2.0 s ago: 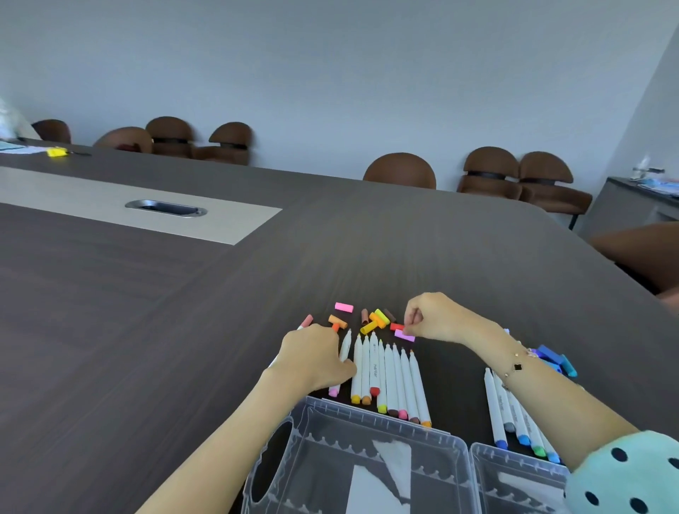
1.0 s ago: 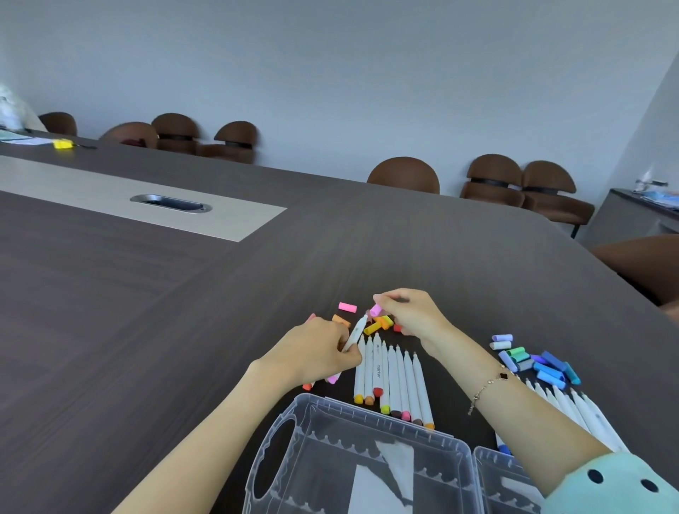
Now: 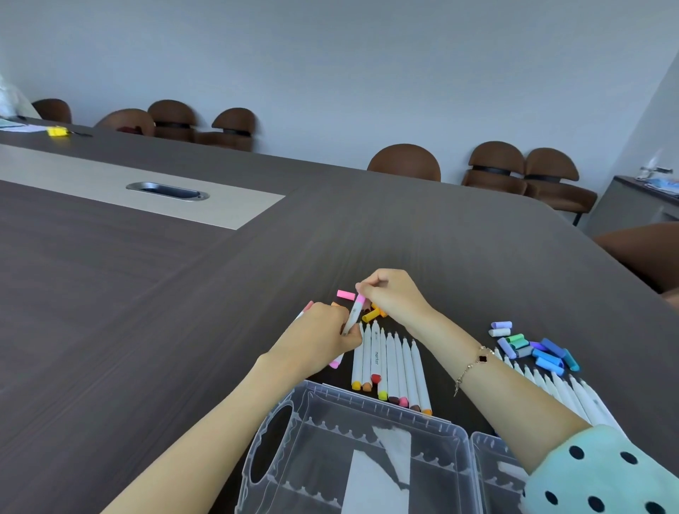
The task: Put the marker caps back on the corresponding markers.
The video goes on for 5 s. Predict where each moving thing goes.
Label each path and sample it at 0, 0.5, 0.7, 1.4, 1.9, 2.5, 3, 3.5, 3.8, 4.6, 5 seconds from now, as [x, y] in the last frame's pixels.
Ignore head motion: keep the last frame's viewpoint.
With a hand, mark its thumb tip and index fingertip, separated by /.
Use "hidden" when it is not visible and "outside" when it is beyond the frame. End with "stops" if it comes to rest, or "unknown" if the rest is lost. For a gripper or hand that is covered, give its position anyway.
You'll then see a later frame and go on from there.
white marker with light pink end: [348, 330] [339, 340] [336, 345] [323, 360] [323, 360] [323, 360] [323, 360] [323, 360] [323, 360] [323, 360] hidden
light pink marker cap: [361, 298] [352, 315] stops
white marker with yellow end: [358, 359] [358, 359] [355, 352] [338, 327] [336, 325] [338, 328] [350, 334] [353, 335] [353, 337] [348, 322] hidden
yellow marker cap: [370, 316] [370, 316] [370, 316] [370, 316] [370, 316] [363, 307] [373, 301] [374, 303] [375, 304] [365, 301] [344, 311]
left hand: [357, 322]/[344, 338] [364, 334]/[342, 343] [365, 343]/[340, 354] [348, 321]/[327, 336] [345, 321]/[326, 336] [346, 321]/[324, 337] [356, 328]/[335, 343] [360, 331]/[339, 345] [362, 331]/[341, 346] [353, 320]/[337, 337] [366, 338]/[344, 342]
right hand: [358, 282]/[357, 289] [403, 300]/[396, 302] [390, 304]/[381, 297] [374, 311]/[362, 306] [371, 314]/[360, 307] [368, 311]/[368, 308] [379, 289]/[369, 295] [379, 291]/[367, 298] [380, 296]/[371, 304] [374, 289]/[364, 298] [412, 292]/[403, 294]

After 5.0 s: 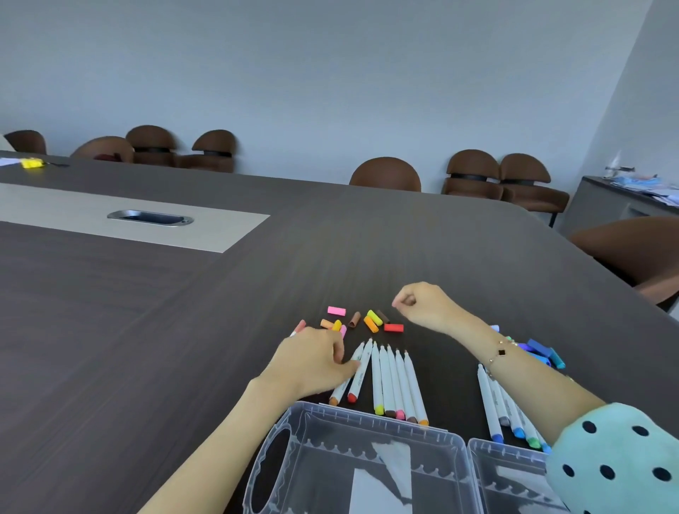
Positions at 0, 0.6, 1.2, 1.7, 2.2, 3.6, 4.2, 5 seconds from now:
white marker with tan end: [347, 375] [334, 360] [339, 341] [347, 349] [336, 352] hidden hidden hidden
tan marker cap: [327, 323] hidden hidden [370, 319] [354, 321] hidden hidden [352, 336]
white marker with red end: [361, 371] [361, 371] [361, 371] [361, 371] [361, 371] [359, 349] [359, 353] hidden
red marker cap: [394, 327] [394, 327] [394, 327] hidden hidden [391, 321] [372, 328] [361, 338]
left hand: [359, 353]/[337, 358] [346, 359]/[324, 370] [345, 340]/[333, 349] [355, 345]/[341, 351] [345, 345]/[335, 356] [363, 349]/[347, 360] [366, 352]/[352, 365] [384, 366]/[366, 373]
right hand: [401, 303]/[392, 306] [323, 319]/[328, 323] [366, 302]/[359, 310] [372, 311]/[367, 320] [359, 315]/[352, 321] [387, 306]/[383, 306] [366, 309]/[371, 319] [408, 308]/[402, 311]

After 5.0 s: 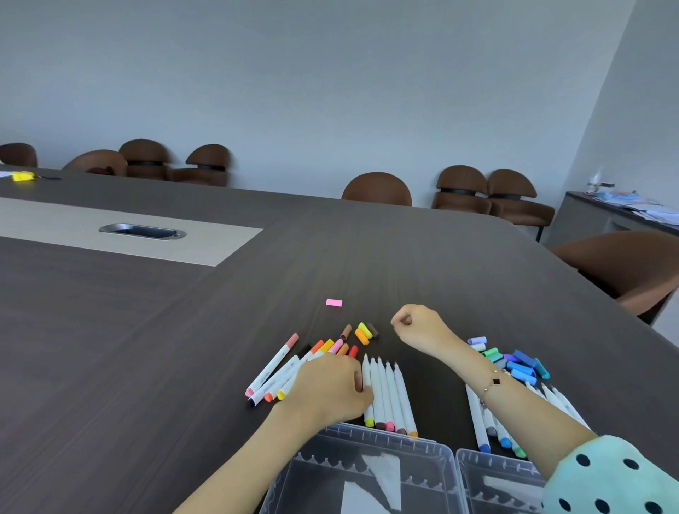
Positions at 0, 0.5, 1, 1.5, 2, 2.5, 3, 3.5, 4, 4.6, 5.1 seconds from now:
white marker with lime end: [367, 389] [357, 381] [353, 351] [355, 351] [346, 360] [333, 407] stops
lime marker cap: [365, 330] [365, 328] [384, 323] [368, 327] [351, 324] [355, 355] stops
white marker with dark brown end: [377, 393] [377, 393] [377, 393] [377, 393] [377, 393] [377, 393] [375, 394] [366, 376] [362, 353] [361, 352] [360, 363]
dark brown marker cap: [372, 331] [372, 331] [372, 331] [372, 331] [372, 331] [372, 331] [379, 334] [388, 309] [376, 321] [376, 322] [368, 335]
left hand: [374, 378]/[357, 385] [367, 381]/[345, 392] [360, 355]/[340, 371] [361, 352]/[342, 372] [356, 353]/[342, 377] [375, 362]/[341, 381] [387, 383]/[361, 388] [375, 377]/[353, 389] [371, 352]/[354, 370] [370, 352]/[352, 373] [371, 357]/[354, 379]
right hand: [398, 321]/[392, 324] [369, 329]/[357, 321] [378, 305]/[377, 318] [367, 310]/[365, 319] [354, 309]/[353, 316] [373, 318]/[362, 318] [390, 331]/[366, 324] [388, 317]/[383, 306] [372, 314]/[369, 316] [375, 314]/[370, 316] [364, 318]/[369, 329]

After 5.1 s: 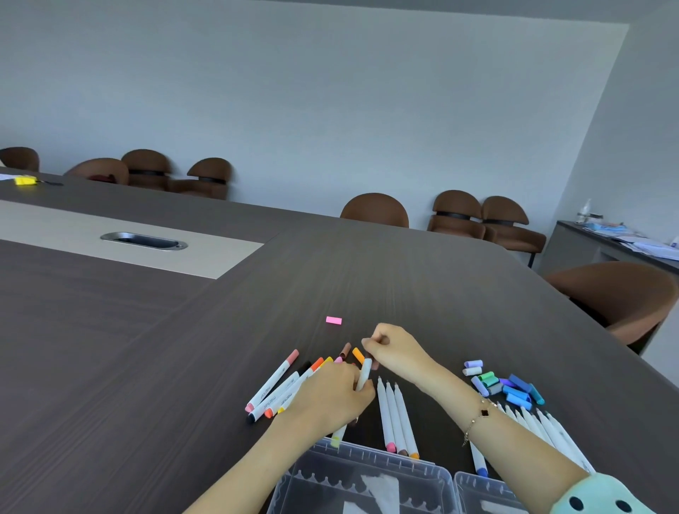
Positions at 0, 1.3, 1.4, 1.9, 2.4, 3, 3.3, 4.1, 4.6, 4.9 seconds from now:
white marker with hot pink end: [385, 415] [366, 404] [357, 401] [361, 385] [400, 363] [400, 375] [396, 380] [378, 404] [366, 420] [366, 420]
hot pink marker cap: [333, 320] [333, 320] [333, 320] [354, 329] [415, 340] [411, 349] [403, 352] [375, 373] hidden hidden
white marker with brown end: [396, 419] [396, 419] [396, 419] [396, 419] [396, 419] [396, 419] [396, 419] [389, 408] [384, 375] [399, 378]
brown marker cap: [346, 350] [346, 350] [346, 350] [346, 350] [346, 350] [346, 350] [346, 350] [346, 352] [414, 331] [424, 349]
left hand: [372, 376]/[355, 397] [375, 396]/[361, 394] [368, 392]/[352, 387] [368, 384]/[353, 396] [404, 369]/[389, 382] [407, 370]/[391, 386] [404, 374]/[392, 389] [394, 403]/[381, 409] [393, 373]/[376, 390] [406, 378]/[392, 392]
right hand: [365, 337]/[369, 347] [368, 324]/[360, 312] [356, 320]/[344, 304] [355, 328]/[349, 323] [415, 327]/[412, 329] [408, 337]/[407, 347] [400, 341]/[399, 348] [353, 347]/[340, 343] [411, 326]/[409, 330] [429, 338]/[422, 348]

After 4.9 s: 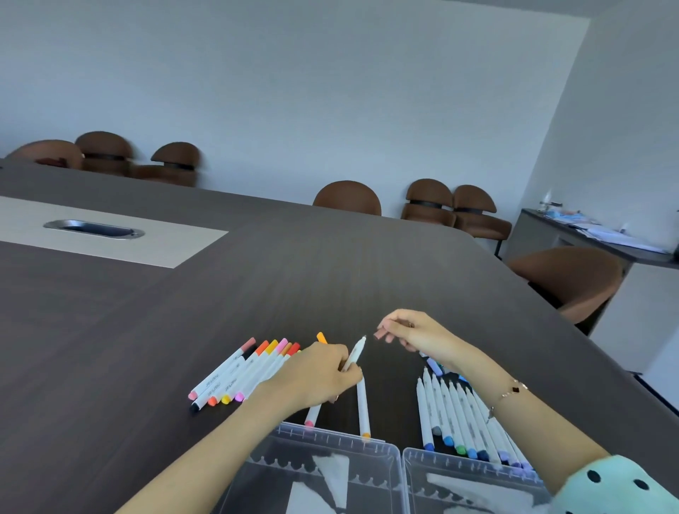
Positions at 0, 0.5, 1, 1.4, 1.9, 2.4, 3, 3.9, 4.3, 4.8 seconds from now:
white marker with brown end: [351, 361] [355, 365] [348, 369] [341, 360] [336, 377] [325, 392] stops
brown marker cap: [380, 333] [377, 323] [362, 337] [353, 329] [343, 341] [334, 357] stops
white marker with orange end: [363, 404] [363, 404] [363, 404] [363, 404] [363, 404] [351, 397] [328, 361] [345, 356] [343, 362] [335, 374]
orange marker cap: [321, 338] [321, 338] [321, 338] [321, 338] [321, 338] [321, 338] [347, 337] [358, 329] [352, 330] [341, 336]
left hand: [359, 361]/[344, 375] [362, 366]/[350, 374] [361, 362]/[346, 377] [354, 350]/[342, 366] [349, 357]/[336, 375] [362, 392]/[336, 399] [337, 359]/[317, 370] [349, 363]/[337, 370] [352, 350]/[338, 370] [347, 358]/[331, 376]
right hand: [385, 321]/[378, 331] [386, 312]/[370, 321] [366, 324]/[352, 338] [357, 317]/[343, 334] [345, 328]/[331, 335] [369, 319]/[354, 319] [347, 339]/[339, 337] [362, 319]/[350, 319] [355, 320]/[343, 324] [375, 306]/[364, 307]

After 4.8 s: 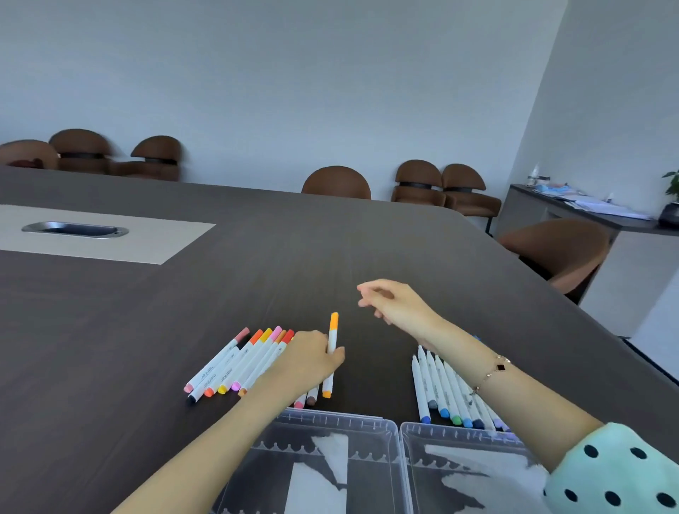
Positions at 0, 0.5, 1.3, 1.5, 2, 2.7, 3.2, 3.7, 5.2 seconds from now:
orange marker cap: [334, 320] [335, 346] stops
white marker with mint end: hidden [515, 398] [522, 400] [525, 398] [524, 394] [533, 381] [538, 386] [542, 402] hidden
mint marker cap: [436, 333] [436, 333] [436, 333] [438, 334] [457, 331] [486, 327] [509, 344] [517, 364] hidden
white marker with teal end: hidden [502, 397] [502, 397] [502, 397] [502, 397] [502, 397] [502, 397] [502, 397] [516, 388]
left hand: [341, 341]/[326, 360] [346, 361]/[317, 379] [434, 327]/[434, 327] [443, 327]/[439, 329] [453, 331]/[443, 329] [493, 314]/[485, 315] [511, 332]/[503, 335] [472, 320]/[472, 321] [498, 320]/[491, 329]
right hand: [366, 288]/[355, 290] [498, 351]/[500, 360] [506, 391]/[526, 404] [508, 388]/[533, 403] [510, 380]/[525, 400] [525, 365]/[520, 364] [528, 360]/[510, 365] [528, 384]/[532, 384] [511, 374]/[516, 380]

